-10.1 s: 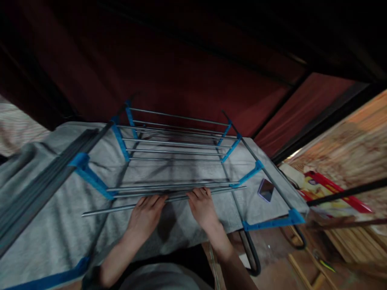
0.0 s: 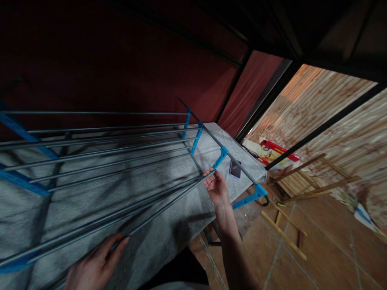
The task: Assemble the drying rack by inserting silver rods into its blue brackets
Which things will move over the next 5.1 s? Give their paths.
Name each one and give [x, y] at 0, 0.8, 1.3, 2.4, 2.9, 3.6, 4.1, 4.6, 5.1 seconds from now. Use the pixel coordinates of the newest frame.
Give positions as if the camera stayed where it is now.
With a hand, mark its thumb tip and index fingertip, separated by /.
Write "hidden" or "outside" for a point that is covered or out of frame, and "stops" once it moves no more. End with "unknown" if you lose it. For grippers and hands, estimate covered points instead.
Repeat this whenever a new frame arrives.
left hand: [115, 250]/[126, 241] [122, 245]/[126, 237] [123, 244]/[126, 236] [120, 250]/[125, 239] [121, 248]/[128, 237] [123, 249]/[128, 238] [125, 246]/[127, 238] [125, 245]/[129, 237] [121, 251]/[128, 238]

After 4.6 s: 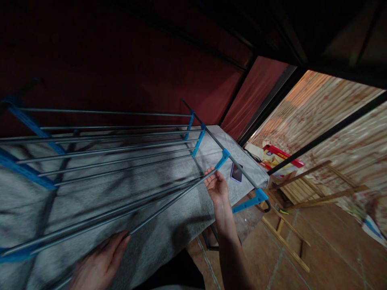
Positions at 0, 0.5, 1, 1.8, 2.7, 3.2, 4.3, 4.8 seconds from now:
silver metal rod: [158, 213] [158, 213] [158, 213] [155, 213] [157, 212] [159, 219] [168, 211] [167, 216]
left hand: [124, 243]/[129, 235] [120, 249]/[127, 237] [123, 245]/[129, 231] [120, 246]/[128, 234] [128, 241]/[132, 231] [120, 248]/[139, 235] [106, 244]/[103, 244] [105, 243]/[102, 247]
right hand: [215, 172]/[214, 169] [215, 173]/[214, 169] [215, 172]/[215, 169] [215, 173]/[215, 171] [215, 171]/[214, 170] [220, 174]/[220, 177] [226, 183]/[229, 186] [225, 183]/[229, 189]

